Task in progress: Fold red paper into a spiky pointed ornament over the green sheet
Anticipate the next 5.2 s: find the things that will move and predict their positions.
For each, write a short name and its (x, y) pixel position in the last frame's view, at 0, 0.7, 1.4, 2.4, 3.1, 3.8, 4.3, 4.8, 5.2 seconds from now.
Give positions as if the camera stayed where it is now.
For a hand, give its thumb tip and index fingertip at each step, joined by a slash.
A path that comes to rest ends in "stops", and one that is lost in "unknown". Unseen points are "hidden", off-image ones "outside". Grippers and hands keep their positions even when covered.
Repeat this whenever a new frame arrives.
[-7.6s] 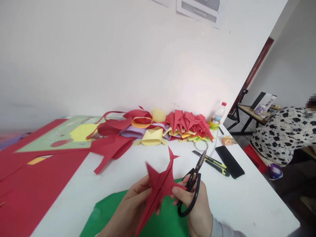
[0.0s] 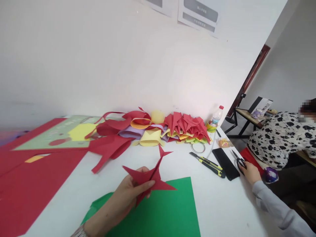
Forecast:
red pointed paper ornament: (150, 179) (154, 182) (164, 193) (169, 187) (172, 189) (174, 208) (175, 202) (176, 196) (169, 200)
left hand: (159, 180)/(150, 183) (158, 179)/(154, 178) (167, 195)/(167, 187) (175, 201)/(171, 201) (167, 190)/(156, 172) (171, 224)/(170, 223) (175, 218)/(170, 214) (172, 209)/(173, 201) (170, 197)/(173, 194)
right hand: (242, 166)/(241, 164) (196, 172)/(190, 171) (167, 193)/(166, 193) (173, 187)/(177, 205) (179, 181)/(180, 184) (168, 193)/(174, 201) (174, 188)/(174, 195) (177, 187)/(185, 178) (173, 201)/(170, 193)

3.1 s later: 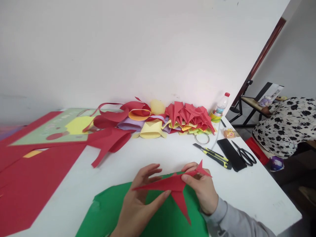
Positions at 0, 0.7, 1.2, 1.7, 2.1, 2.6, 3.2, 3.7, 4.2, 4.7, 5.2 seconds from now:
red pointed paper ornament: (174, 184) (177, 203) (178, 198) (179, 191) (171, 197) (172, 198) (170, 192) (175, 203) (174, 203) (176, 219) (175, 224)
left hand: (169, 186)/(156, 167) (176, 219)/(174, 219) (179, 216)/(174, 210) (175, 205)/(176, 197) (172, 194)/(176, 190) (168, 183)/(167, 191) (178, 190)/(174, 194) (183, 205)/(179, 207) (181, 208)/(178, 209) (175, 228)/(181, 218) (173, 231)/(177, 220)
right hand: (182, 175)/(183, 178) (171, 189)/(177, 196) (176, 184)/(178, 190) (179, 182)/(189, 172) (176, 198)/(172, 189) (180, 194)/(179, 196) (179, 197)/(174, 193) (184, 185)/(176, 177) (184, 185)/(177, 184) (179, 196)/(176, 194) (182, 197)/(179, 205)

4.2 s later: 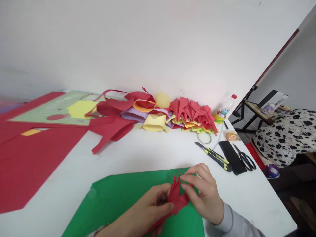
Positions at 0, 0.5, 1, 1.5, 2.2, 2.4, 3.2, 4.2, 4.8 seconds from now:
red pointed paper ornament: (175, 199) (176, 216) (175, 221) (176, 213) (178, 183) (187, 177) (186, 178) (183, 180) (185, 178)
left hand: (181, 205)/(178, 206) (174, 226)/(180, 216) (172, 228)/(176, 217) (184, 213)/(181, 211) (182, 191)/(177, 195) (175, 181)/(176, 183) (170, 186)/(178, 188) (175, 182)/(171, 191) (175, 188)/(171, 188)
right hand: (187, 182)/(179, 181) (181, 193)/(178, 190) (183, 194)/(180, 202) (187, 188)/(178, 189) (175, 187)/(180, 189) (180, 179)/(187, 182) (181, 180)/(186, 179) (178, 187)/(182, 183) (180, 185)/(183, 180)

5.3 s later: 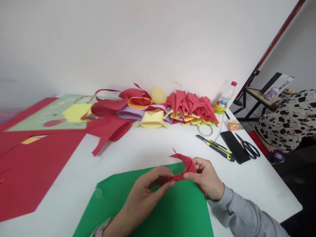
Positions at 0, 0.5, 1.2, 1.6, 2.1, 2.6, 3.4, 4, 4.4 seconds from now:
red pointed paper ornament: (188, 170) (180, 185) (179, 204) (179, 208) (178, 179) (182, 188) (186, 176) (176, 187) (171, 184)
left hand: (174, 181)/(174, 179) (189, 192)/(188, 187) (185, 203)/(180, 216) (186, 206)/(183, 222) (179, 180)/(182, 174) (182, 184)/(187, 179) (189, 193)/(188, 207) (186, 189)/(183, 189) (179, 186)/(172, 184)
right hand: (182, 177)/(186, 171) (184, 202)/(184, 178) (179, 221)/(184, 198) (179, 212)/(183, 205) (188, 166)/(190, 168) (180, 183)/(180, 181) (185, 179)/(181, 178) (179, 185)/(171, 182) (179, 180)/(181, 174)

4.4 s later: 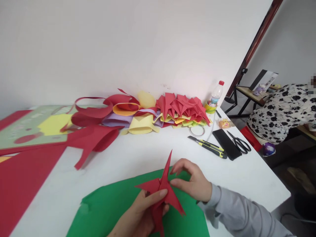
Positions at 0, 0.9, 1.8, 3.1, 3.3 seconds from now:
red pointed paper ornament: (162, 189) (156, 186) (149, 183) (151, 193) (150, 193)
left hand: (170, 190)/(163, 189) (165, 184)/(161, 185) (164, 183)/(160, 182) (158, 182)/(159, 183) (159, 181)/(160, 181)
right hand: (169, 184)/(172, 178) (171, 205)/(173, 206) (172, 189)/(182, 179) (169, 182)/(167, 186) (169, 184)/(168, 188)

